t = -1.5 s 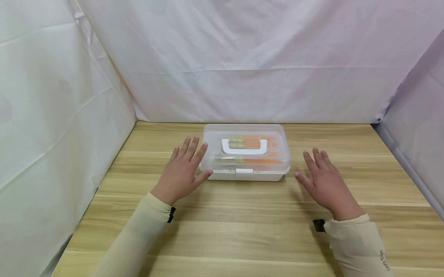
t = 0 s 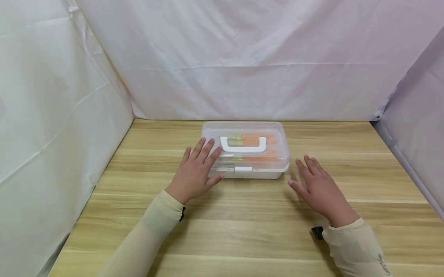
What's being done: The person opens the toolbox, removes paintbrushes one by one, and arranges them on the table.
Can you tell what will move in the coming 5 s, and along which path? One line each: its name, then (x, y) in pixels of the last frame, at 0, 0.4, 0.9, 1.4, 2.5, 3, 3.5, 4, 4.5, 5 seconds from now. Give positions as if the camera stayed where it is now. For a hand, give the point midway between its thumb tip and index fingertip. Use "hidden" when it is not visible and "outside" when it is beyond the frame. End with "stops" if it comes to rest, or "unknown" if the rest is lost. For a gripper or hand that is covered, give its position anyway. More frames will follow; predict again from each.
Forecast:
right hand: (296, 172) (292, 176) (288, 180) (279, 187) (256, 191) (251, 191) (252, 184) stops

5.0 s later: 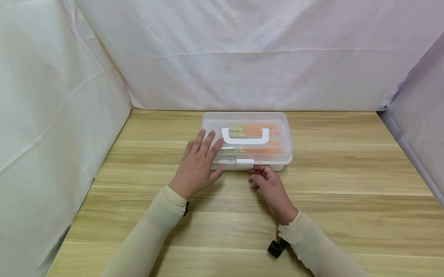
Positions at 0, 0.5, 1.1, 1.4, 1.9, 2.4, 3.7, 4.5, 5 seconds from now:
right hand: (253, 173) (252, 175) (251, 172) (252, 174) (253, 174) (254, 174) (251, 178) (252, 184) (254, 188)

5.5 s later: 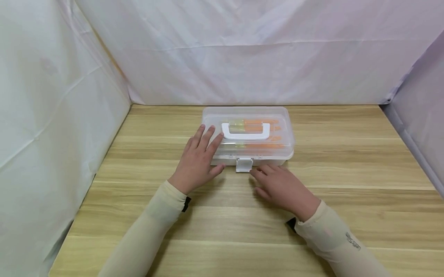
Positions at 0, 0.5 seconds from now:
right hand: (254, 182) (279, 157)

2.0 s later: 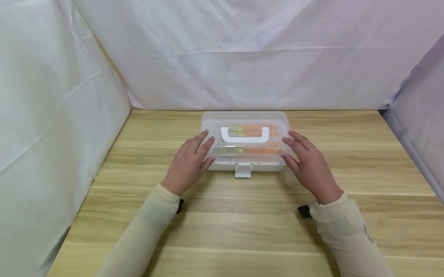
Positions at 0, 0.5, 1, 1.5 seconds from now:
left hand: (214, 149) (214, 146) (213, 139) (212, 132)
right hand: (285, 148) (287, 144) (295, 140) (296, 133)

